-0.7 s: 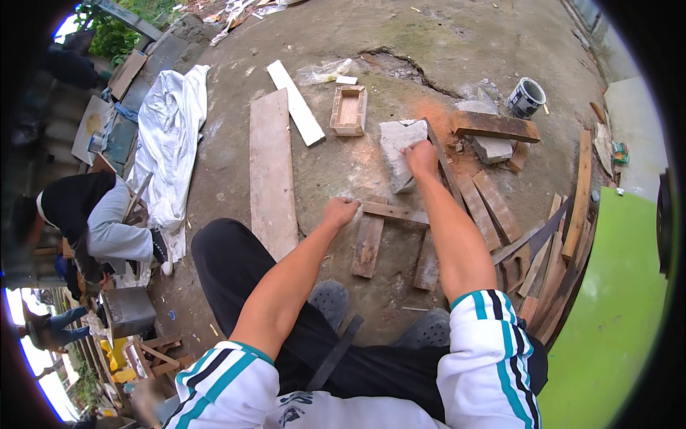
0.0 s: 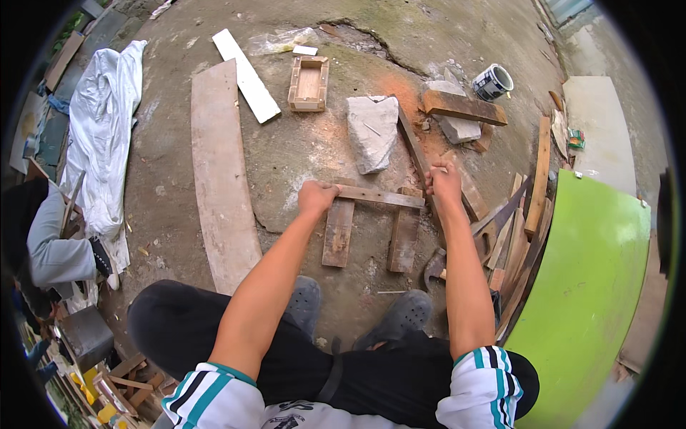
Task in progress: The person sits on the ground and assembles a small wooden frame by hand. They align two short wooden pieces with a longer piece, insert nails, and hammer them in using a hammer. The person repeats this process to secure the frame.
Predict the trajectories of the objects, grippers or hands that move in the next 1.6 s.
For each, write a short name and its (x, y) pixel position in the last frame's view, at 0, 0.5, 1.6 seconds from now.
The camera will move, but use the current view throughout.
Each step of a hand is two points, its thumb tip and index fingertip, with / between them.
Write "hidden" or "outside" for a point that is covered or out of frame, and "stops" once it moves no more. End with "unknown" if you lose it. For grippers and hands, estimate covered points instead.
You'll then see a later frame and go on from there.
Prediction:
left hand: (341, 188)/(333, 190) (340, 187)/(333, 190) (362, 195)/(344, 172)
right hand: (428, 170)/(424, 166) (424, 198)/(417, 208) (404, 197)/(410, 204)

